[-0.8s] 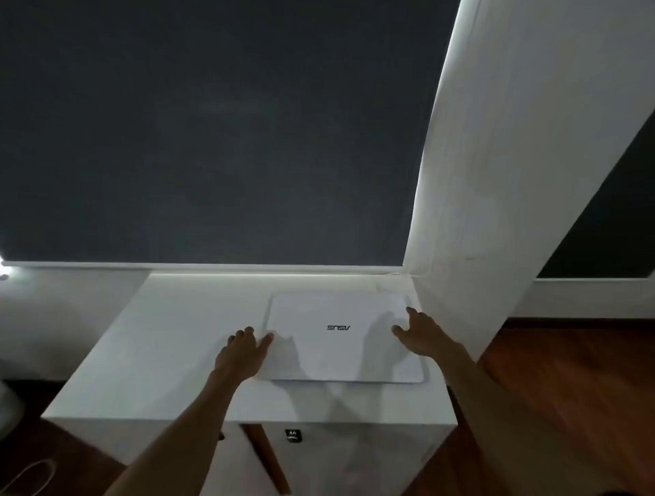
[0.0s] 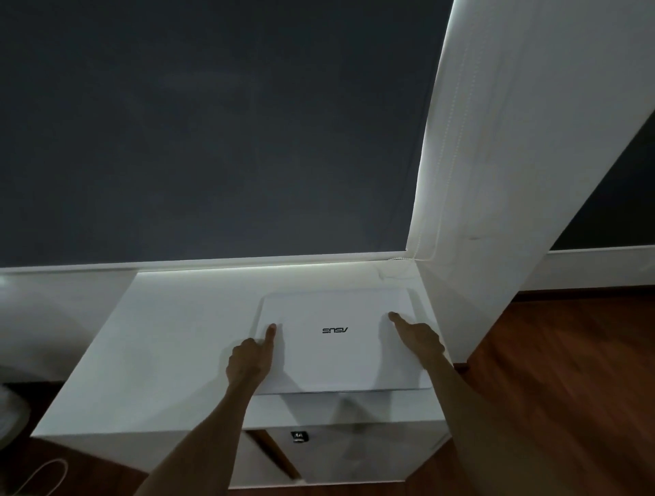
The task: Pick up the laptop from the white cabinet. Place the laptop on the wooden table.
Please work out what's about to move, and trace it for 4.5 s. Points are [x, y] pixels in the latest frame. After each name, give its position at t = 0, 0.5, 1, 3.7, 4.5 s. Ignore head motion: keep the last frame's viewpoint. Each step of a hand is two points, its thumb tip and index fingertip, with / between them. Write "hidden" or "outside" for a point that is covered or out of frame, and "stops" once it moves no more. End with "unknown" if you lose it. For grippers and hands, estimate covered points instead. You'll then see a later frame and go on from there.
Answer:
white ASUS laptop: [337, 340] [366, 292] [647, 306] outside outside
left hand: [272, 326]/[256, 350] [288, 267]/[281, 289] [509, 236]/[488, 264] outside outside
right hand: [390, 311]/[411, 337] [453, 269]/[460, 290] outside unknown

